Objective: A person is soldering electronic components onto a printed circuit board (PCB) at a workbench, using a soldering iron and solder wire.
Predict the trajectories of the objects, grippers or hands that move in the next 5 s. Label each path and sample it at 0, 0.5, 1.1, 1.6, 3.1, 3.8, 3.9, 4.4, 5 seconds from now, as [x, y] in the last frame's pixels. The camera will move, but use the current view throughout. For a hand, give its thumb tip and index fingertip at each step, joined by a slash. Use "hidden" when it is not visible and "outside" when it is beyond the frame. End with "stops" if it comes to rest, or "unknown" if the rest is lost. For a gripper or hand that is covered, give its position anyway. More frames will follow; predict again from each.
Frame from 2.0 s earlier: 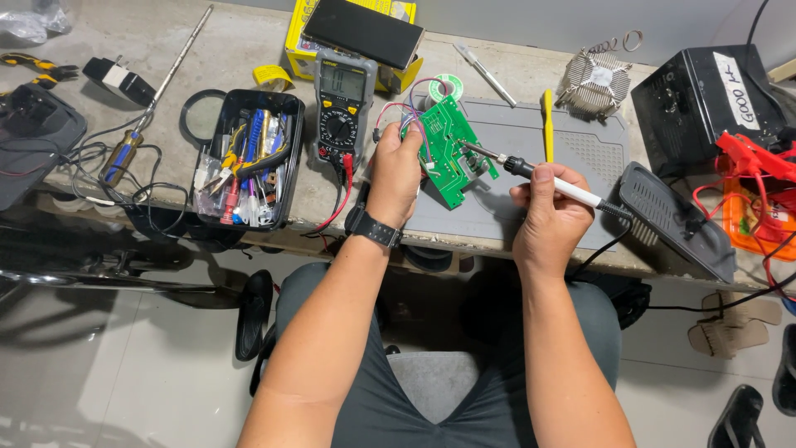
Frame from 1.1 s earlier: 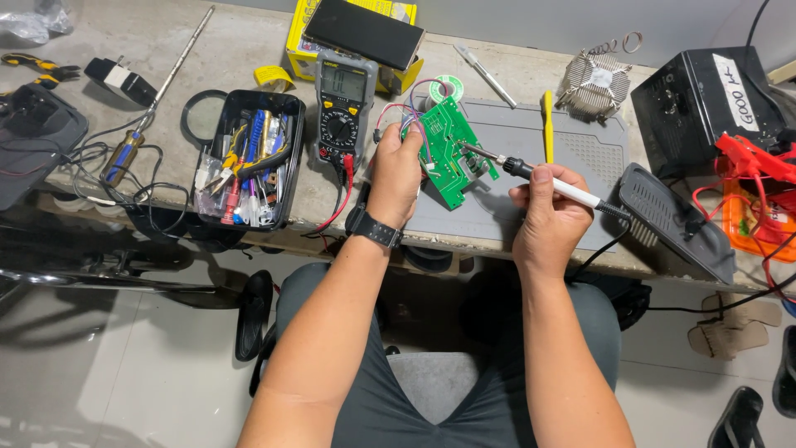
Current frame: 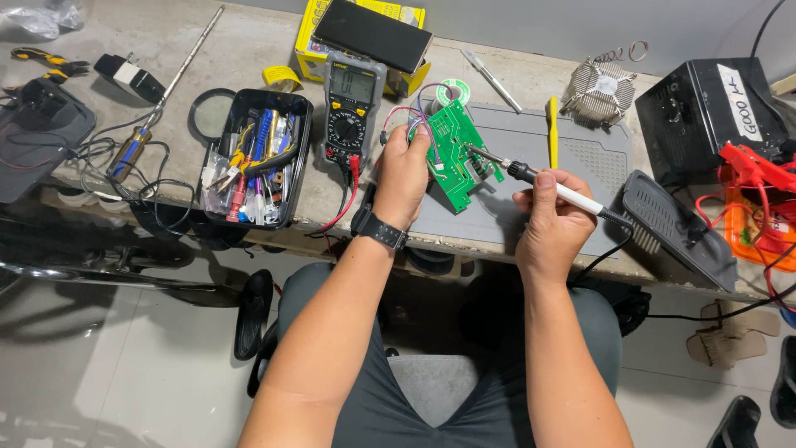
green circuit board with wires: [458, 154] [458, 155] [445, 176] stops
white-handled soldering iron: [547, 182] [567, 183] [555, 190] stops
left hand: [422, 130]/[427, 135] [422, 130]/[429, 136] [437, 127]/[439, 124] stops
right hand: [547, 172]/[548, 174] [578, 172]/[571, 177] [568, 175]/[563, 184] [562, 172]/[559, 181] [568, 173]/[563, 182] [560, 172]/[557, 181] stops

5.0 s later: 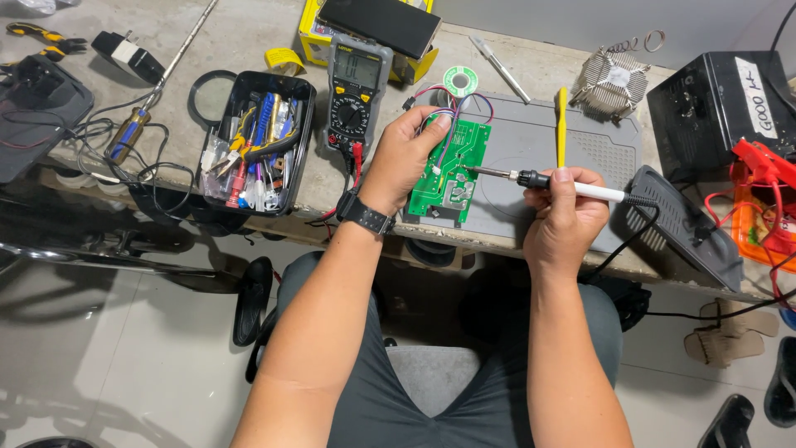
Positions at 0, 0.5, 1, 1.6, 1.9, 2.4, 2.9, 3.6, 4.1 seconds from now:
white-handled soldering iron: [556, 184] [555, 176] [557, 174] [580, 173] [565, 174] [559, 173] [559, 173] [558, 179] [576, 175]
right hand: [564, 168]/[563, 175] [560, 166]/[570, 159] [559, 170]/[578, 153] [596, 166]/[602, 157] [577, 162]/[583, 160] [570, 161]/[577, 160] [568, 160]/[576, 161] [567, 166]/[577, 164] [590, 167]/[591, 165]

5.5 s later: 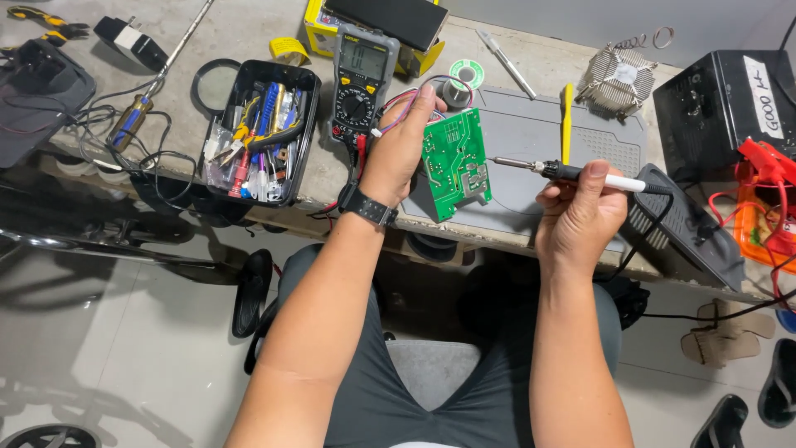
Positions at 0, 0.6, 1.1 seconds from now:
green circuit board with wires: [455, 163] [476, 138] [477, 142]
left hand: [433, 87]/[446, 109] [444, 110]/[439, 94] [408, 86]/[442, 86]
right hand: [604, 163]/[587, 174] [578, 161]/[580, 158] [591, 163]/[590, 173]

